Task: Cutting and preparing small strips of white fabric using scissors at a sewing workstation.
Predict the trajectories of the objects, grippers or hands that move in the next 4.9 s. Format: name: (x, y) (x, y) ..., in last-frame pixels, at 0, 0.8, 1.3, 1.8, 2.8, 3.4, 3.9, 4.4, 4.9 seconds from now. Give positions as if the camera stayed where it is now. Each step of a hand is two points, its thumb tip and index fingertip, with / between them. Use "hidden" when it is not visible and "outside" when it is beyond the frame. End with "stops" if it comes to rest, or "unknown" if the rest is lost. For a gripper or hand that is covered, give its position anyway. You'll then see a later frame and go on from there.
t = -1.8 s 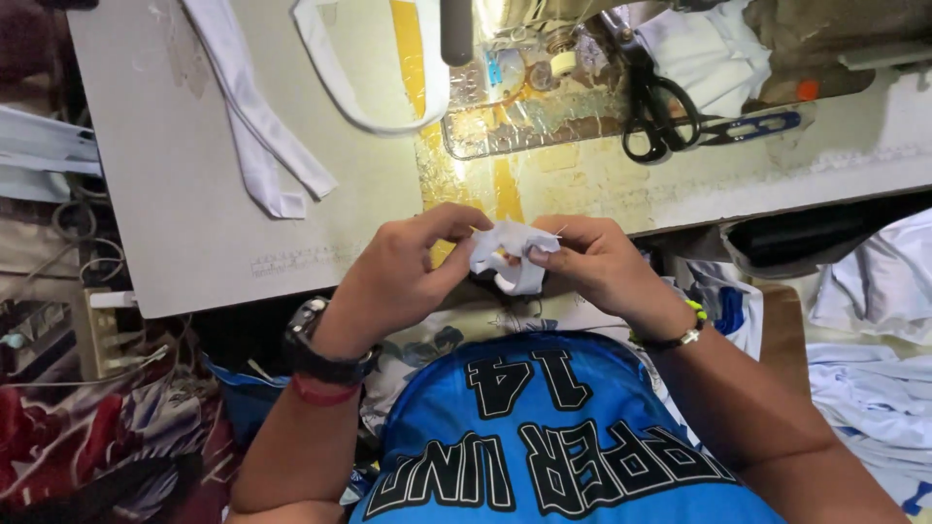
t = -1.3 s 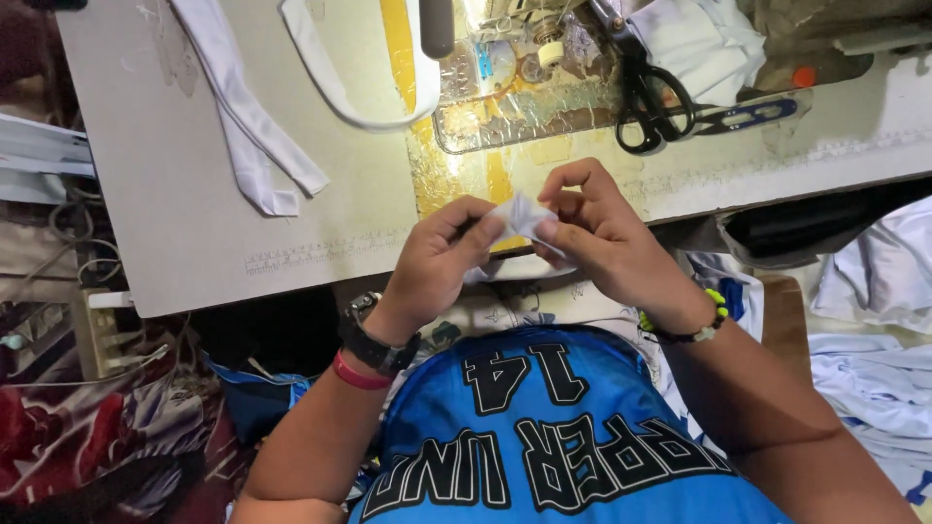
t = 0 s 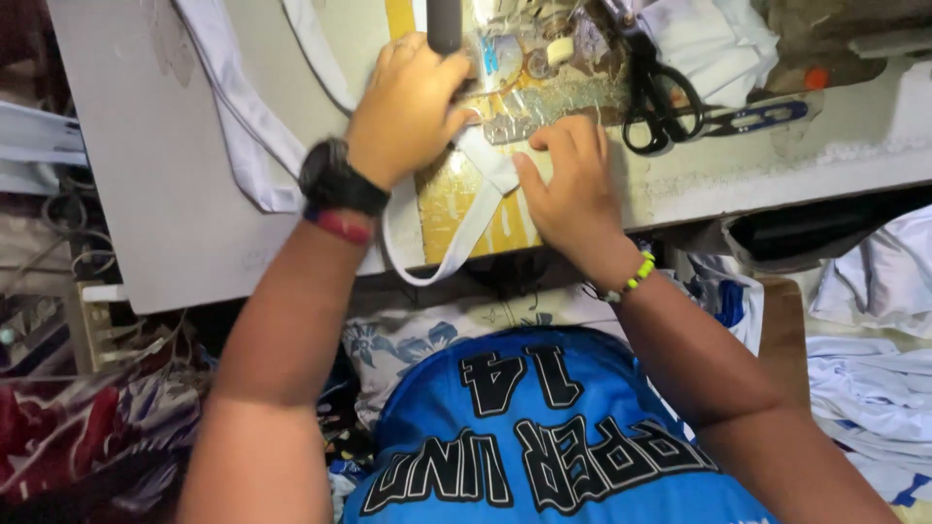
white fabric strip: (473, 211) (359, 85) (352, 82) (355, 71) (362, 63) (357, 61) (359, 61) (427, 119) (477, 159)
left hand: (473, 111)/(465, 82) (482, 95)/(473, 113) (480, 87)/(483, 78) (481, 88)/(482, 78) (483, 96)/(488, 83) (478, 77)/(481, 69) (472, 68)/(470, 82) (526, 114)/(495, 81) (488, 92)/(479, 74)
right hand: (522, 159)/(535, 152) (493, 141)/(497, 105) (493, 143)/(495, 89) (495, 146)/(495, 90) (803, 97)/(849, 48) (841, 80)/(853, 132) (898, 100)/(896, 117) (726, 129)/(696, 109) (495, 206)/(493, 179)

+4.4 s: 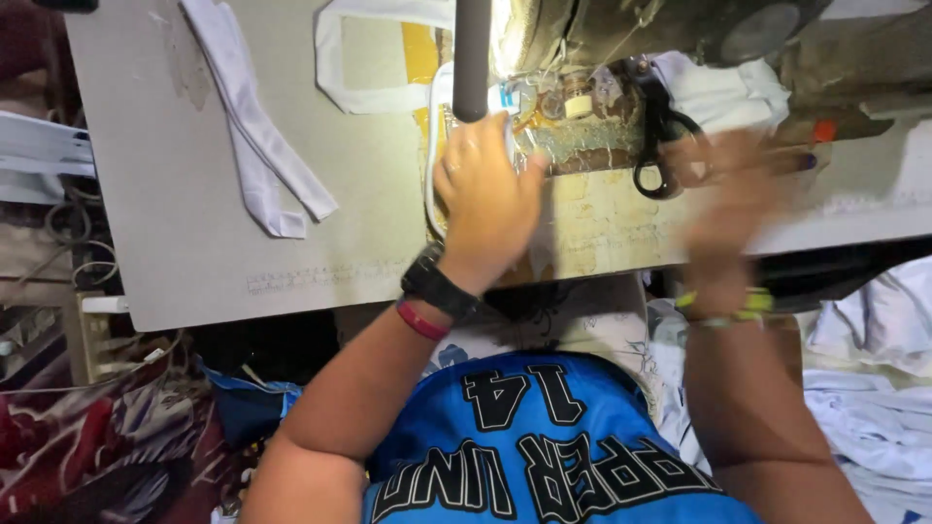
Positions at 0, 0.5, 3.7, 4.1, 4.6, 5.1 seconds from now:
white fabric strip: (437, 146) (486, 188) (389, 109) stops
white fabric strip: (259, 128) (259, 128) (258, 128) (494, 252) (511, 291) (524, 294)
left hand: (538, 153)/(508, 118) (501, 129)/(493, 111) (303, 189)/(306, 184) (465, 247)/(462, 234) (487, 212)/(490, 213) (508, 268)/(523, 270)
right hand: (736, 175)/(707, 152) (503, 244)/(503, 217) (853, 204)/(819, 222) (496, 284)/(500, 249) (528, 285)/(513, 279) (526, 307)/(533, 275)

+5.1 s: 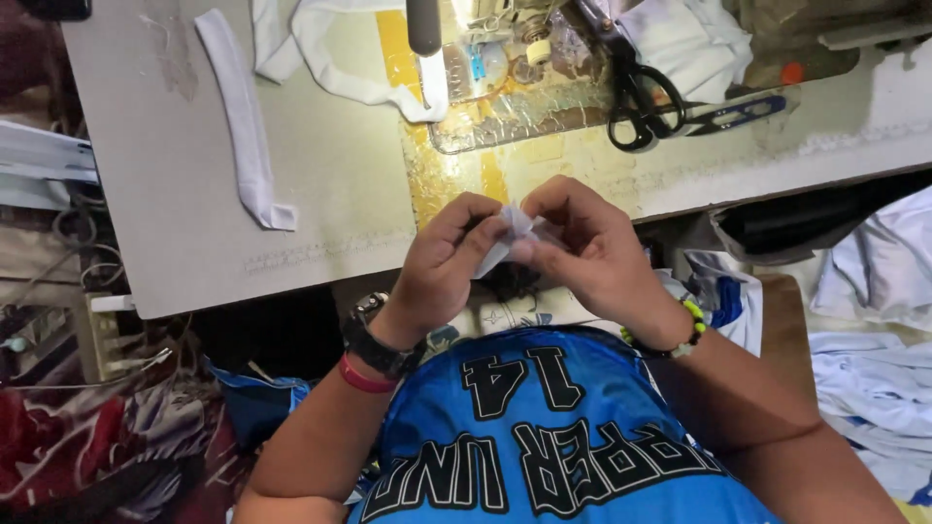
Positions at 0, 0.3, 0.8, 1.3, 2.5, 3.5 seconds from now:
white fabric strip: (513, 236) (509, 236) (487, 237) (464, 210) (362, 84) (362, 72)
left hand: (496, 215)/(511, 217) (519, 231)/(509, 218) (484, 229)/(488, 222) (431, 165)/(432, 140) (469, 100)/(471, 99) (469, 98)/(472, 89)
right hand: (517, 252)/(521, 221) (529, 210)/(522, 217) (500, 214)/(492, 216) (501, 195)/(510, 210) (485, 153)/(485, 112) (690, 64)/(705, 42)

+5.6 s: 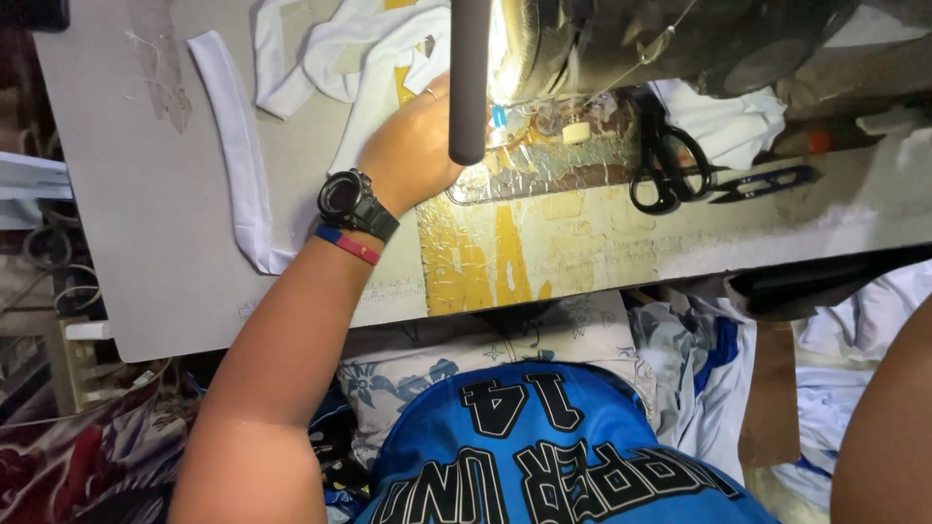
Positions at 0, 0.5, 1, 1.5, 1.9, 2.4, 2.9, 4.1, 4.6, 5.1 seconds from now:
white fabric strip: (371, 95) (365, 98) (370, 99) (462, 191) (476, 197) (480, 206) (482, 214) (475, 204) (469, 192) (384, 181)
left hand: (479, 123)/(473, 138) (480, 127)/(480, 121) (486, 132)/(477, 132) (409, 126)/(404, 85) (487, 158)/(476, 153) (495, 169)/(479, 130) (497, 168)/(483, 140) (495, 152)/(480, 119) (487, 141)/(470, 123) (258, 276)/(275, 251)

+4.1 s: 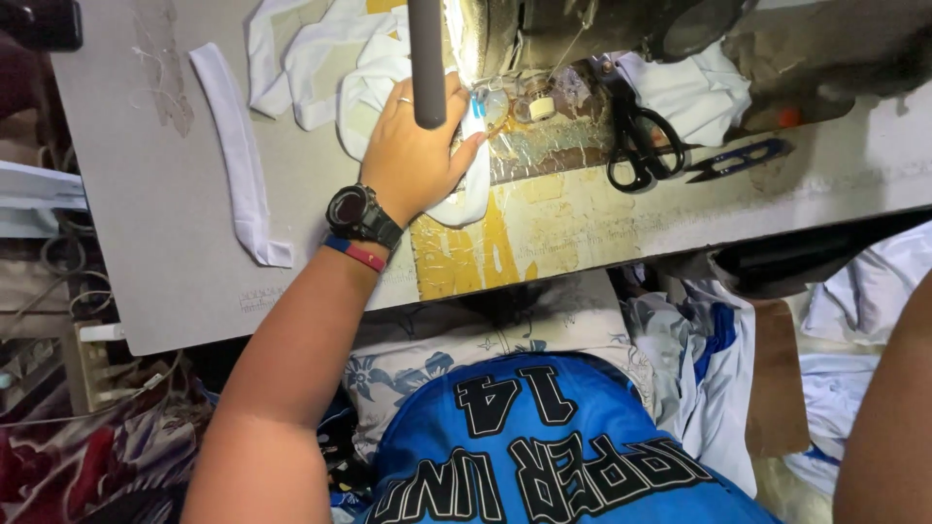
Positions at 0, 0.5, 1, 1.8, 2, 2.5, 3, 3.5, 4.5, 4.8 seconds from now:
white fabric strip: (466, 189) (461, 180) (378, 167) (356, 174) (340, 182) stops
white fabric strip: (240, 157) (240, 157) (237, 163) (501, 294) (521, 273) (510, 252) (523, 341) (520, 322) (485, 316) (500, 301)
left hand: (481, 134)/(465, 104) (473, 125)/(458, 112) (262, 259)/(278, 236) (438, 206)/(439, 183) (482, 232)/(492, 210) (511, 278)/(502, 266) (503, 332)/(539, 291) (528, 339)/(528, 334) (505, 331)/(492, 313) (498, 313)/(490, 302)

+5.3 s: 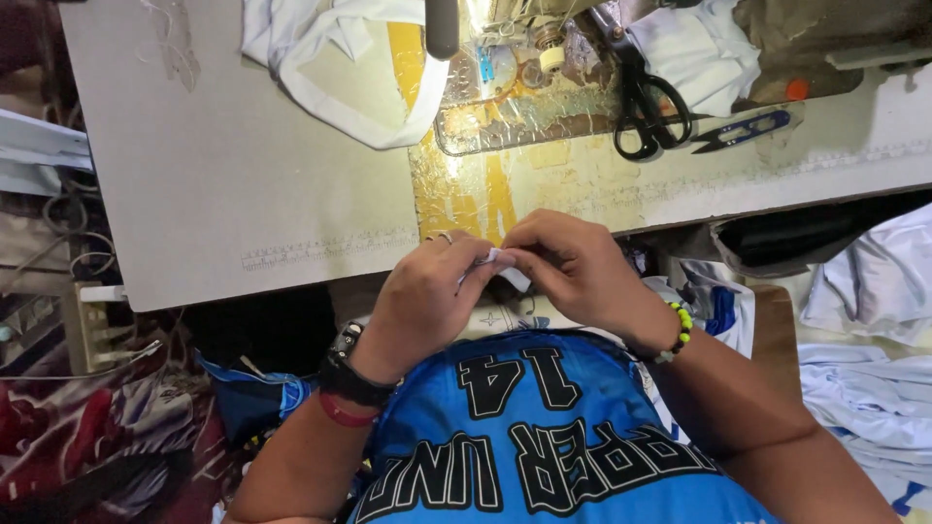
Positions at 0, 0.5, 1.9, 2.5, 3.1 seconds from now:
white fabric strip: (505, 266) (479, 206) (388, 88) stops
left hand: (501, 264)/(498, 257) (478, 121)/(463, 103) (475, 96)/(478, 90) stops
right hand: (503, 251)/(495, 249) (511, 167)/(527, 163) (490, 151)/(489, 100) (497, 149)/(498, 108) (775, 97)/(854, 48)

